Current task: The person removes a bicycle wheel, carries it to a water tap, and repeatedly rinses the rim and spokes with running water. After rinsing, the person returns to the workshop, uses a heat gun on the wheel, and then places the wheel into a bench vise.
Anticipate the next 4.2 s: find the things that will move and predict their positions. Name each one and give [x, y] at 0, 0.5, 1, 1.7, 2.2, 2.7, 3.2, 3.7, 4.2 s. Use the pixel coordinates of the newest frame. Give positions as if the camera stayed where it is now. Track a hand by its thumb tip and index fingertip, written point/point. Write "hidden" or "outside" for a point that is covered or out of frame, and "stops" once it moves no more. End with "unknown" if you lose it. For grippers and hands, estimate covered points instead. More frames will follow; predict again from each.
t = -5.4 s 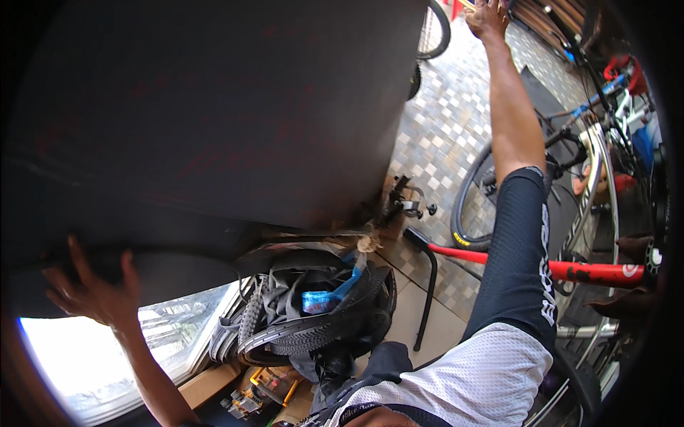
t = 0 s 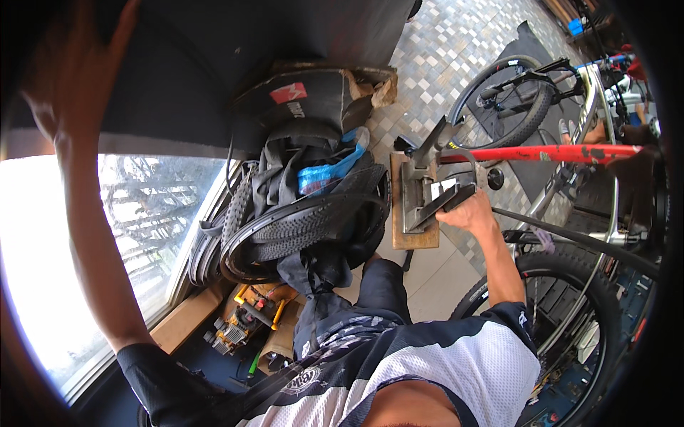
metal wheel truing stand on wooden base: [423, 194] [407, 279] [387, 311] [368, 330] [387, 351] [423, 362] [444, 363] [460, 350] [481, 326]
long black hose: [566, 237] [566, 237] [566, 237] [430, 328] [375, 252] [508, 254] stops
right hand: [440, 209]/[447, 199] [401, 310]/[410, 300] [368, 335]/[376, 328] [351, 343]/[357, 348] [394, 345]/[391, 352] [406, 368]/[408, 365] [427, 371]/[428, 368] [447, 357]/[449, 352] [468, 333]/[470, 333]

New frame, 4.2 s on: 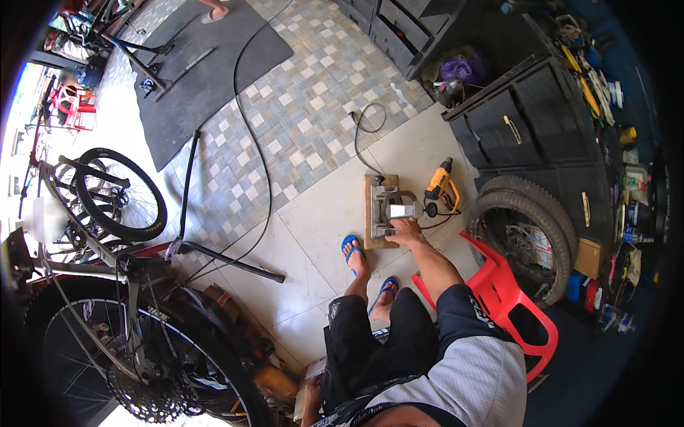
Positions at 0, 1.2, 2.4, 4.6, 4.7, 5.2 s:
metal wheel truing stand on wooden base: [387, 210] [363, 211] [361, 212] [354, 194] stops
left hand: [326, 377]/[324, 373] [399, 356]/[398, 354] [419, 313]/[385, 325] [390, 234]/[376, 238] stops
right hand: [386, 239]/[394, 229] [355, 245]/[366, 236] [428, 228]/[421, 206] [371, 198]/[366, 204] [370, 199]/[364, 205] [367, 205]/[363, 207]

